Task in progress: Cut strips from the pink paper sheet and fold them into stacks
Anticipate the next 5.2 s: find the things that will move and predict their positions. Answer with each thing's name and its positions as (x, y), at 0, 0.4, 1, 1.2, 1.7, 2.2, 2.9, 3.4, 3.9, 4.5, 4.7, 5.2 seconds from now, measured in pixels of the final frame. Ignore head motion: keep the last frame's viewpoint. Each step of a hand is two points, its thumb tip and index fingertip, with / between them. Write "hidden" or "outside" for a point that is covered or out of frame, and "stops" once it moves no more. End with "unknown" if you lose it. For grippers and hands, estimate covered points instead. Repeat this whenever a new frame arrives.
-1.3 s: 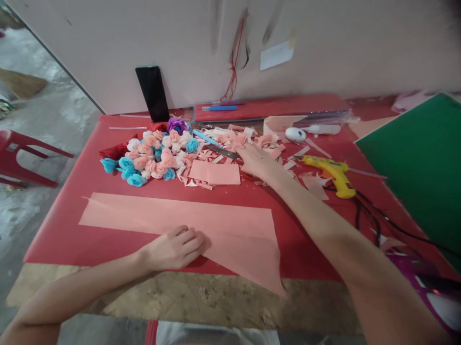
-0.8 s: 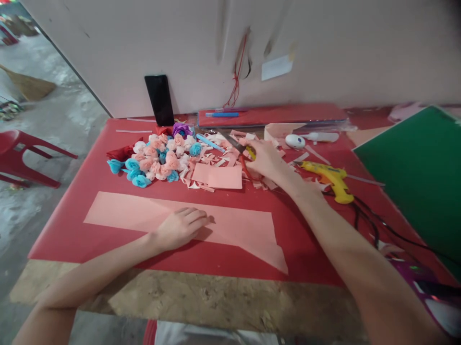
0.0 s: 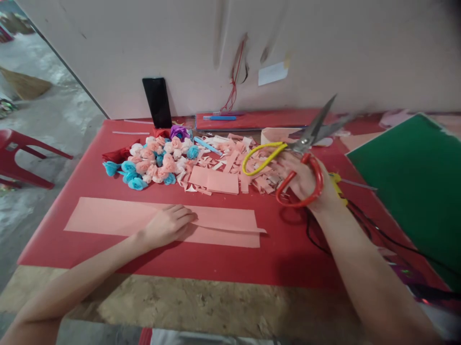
large scissors with red and yellow handles: (297, 151) (297, 217) (273, 234) (265, 234) (265, 235) (259, 236) (266, 241) (264, 240) (259, 240) (261, 243) (259, 243) (245, 242)
long folded pink paper sheet: (164, 222) (139, 216) (140, 216) (143, 216) stops
left hand: (193, 223)/(196, 220) (181, 218)/(183, 210) (218, 206)/(218, 207) (218, 204)/(219, 206) (217, 216)/(231, 213) stops
right hand: (281, 156)/(270, 145) (290, 218)/(268, 196) (287, 234)/(264, 220) (281, 235)/(257, 221) (275, 236)/(256, 220) (267, 236)/(250, 220) (273, 239)/(260, 231) (268, 239)/(258, 222) (264, 240)/(250, 224) (267, 245)/(254, 227) (264, 243)/(251, 227) (250, 237)/(239, 225)

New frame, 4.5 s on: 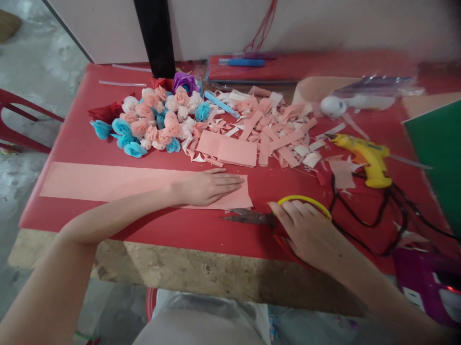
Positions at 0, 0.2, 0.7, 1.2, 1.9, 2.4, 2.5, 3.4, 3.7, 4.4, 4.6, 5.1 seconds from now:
large scissors with red and yellow handles: (274, 220) (271, 220) (256, 218) (253, 219) (281, 219) (289, 224) (293, 224) (296, 230) (294, 229) (280, 222) (275, 218) (260, 216)
long folded pink paper sheet: (145, 187) (145, 187) (145, 187) (145, 187) (163, 192) stops
left hand: (225, 192)/(241, 188) (225, 193)/(241, 188) (225, 191)/(241, 187) (226, 192)/(241, 188) (218, 200)/(235, 194) (220, 199)/(237, 193) (220, 200)/(237, 193) (221, 203)/(237, 193) (221, 204)/(238, 194) (221, 200)/(237, 193) unknown
right hand: (281, 222)/(268, 203) (277, 220)/(264, 203) (263, 214)/(251, 200) (265, 216)/(245, 208) (298, 217)/(276, 206) (299, 222)/(276, 208) (306, 222)/(280, 207) (299, 229)/(282, 212) (299, 227)/(283, 211) (287, 224)/(270, 205) (288, 221)/(273, 202) (270, 217)/(257, 200)

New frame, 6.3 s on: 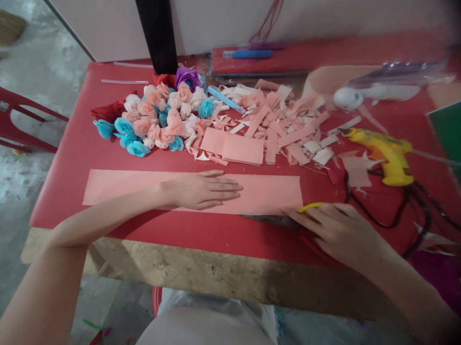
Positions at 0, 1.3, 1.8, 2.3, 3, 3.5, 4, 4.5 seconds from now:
large scissors with red and yellow handles: (295, 222) (287, 221) (288, 223) (286, 221) (275, 221) (291, 224) (296, 224) (281, 219)
long folded pink paper sheet: (192, 192) (195, 192) (195, 192) (195, 192) (195, 192) (211, 193) stops
right hand: (307, 221)/(286, 210) (291, 221)/(276, 204) (300, 221)/(279, 211) (294, 223)/(278, 204) (284, 219)/(267, 206) (298, 223)/(276, 209) (299, 223)/(282, 204) (284, 220)/(268, 201)

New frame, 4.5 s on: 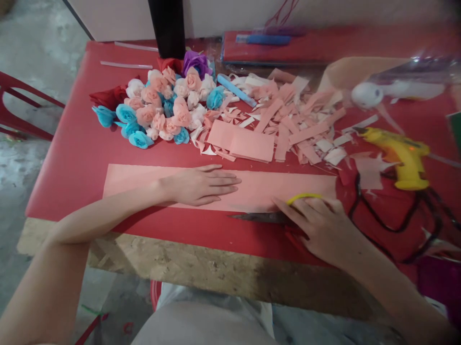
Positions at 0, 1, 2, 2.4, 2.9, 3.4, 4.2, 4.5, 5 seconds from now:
large scissors with red and yellow handles: (287, 218) (277, 218) (286, 220) (301, 224) (292, 220) (278, 218) (285, 222) (279, 219) (261, 215)
long folded pink paper sheet: (220, 190) (220, 190) (235, 189) (243, 192) stops
right hand: (290, 220)/(275, 199) (280, 220)/(266, 199) (299, 221)/(272, 204) (309, 224)/(289, 200) (295, 222)/(280, 200) (284, 220)/(267, 199) (293, 223)/(275, 203) (285, 223)/(269, 198) (265, 217)/(252, 196)

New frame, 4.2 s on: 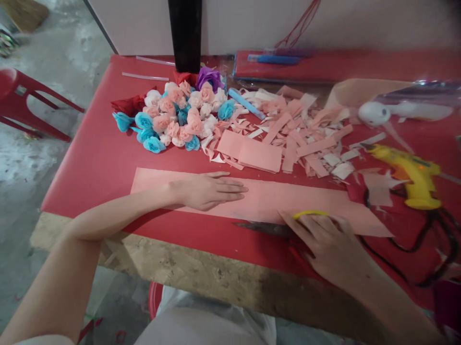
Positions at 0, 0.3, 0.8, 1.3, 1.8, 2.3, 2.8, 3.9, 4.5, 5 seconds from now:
large scissors with red and yellow handles: (292, 233) (286, 230) (267, 224) (266, 228) (266, 227) (283, 233) (286, 236) (269, 231) (266, 228) (257, 227)
long folded pink paper sheet: (252, 199) (252, 200) (252, 200) (252, 200) (255, 200) (264, 203) stops
left hand: (222, 199)/(245, 197) (222, 199)/(244, 198) (221, 200)/(243, 198) (222, 200)/(244, 197) (227, 201)/(245, 198) (212, 201)/(231, 198) stops
right hand: (300, 235)/(282, 213) (292, 234)/(276, 208) (271, 227)/(259, 205) (279, 227)/(259, 211) (280, 227)/(259, 212) (298, 233)/(275, 217) (296, 238)/(276, 216) (283, 229)/(264, 211) (275, 231)/(259, 208) (266, 227)/(250, 205)

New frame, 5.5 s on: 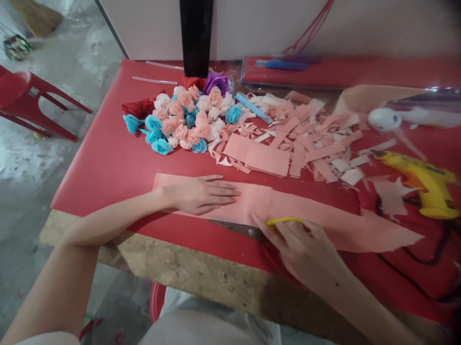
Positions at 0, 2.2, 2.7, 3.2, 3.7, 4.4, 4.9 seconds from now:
large scissors with red and yellow handles: (263, 235) hidden hidden hidden (330, 261) (297, 238) (279, 232)
long folded pink paper sheet: (273, 209) (259, 214) (295, 207) stops
left hand: (218, 206)/(236, 202) (214, 205)/(222, 206) (237, 206)/(250, 202) (240, 204)/(255, 200) (240, 203)/(255, 200) (240, 202)/(255, 200) (239, 199)/(255, 199)

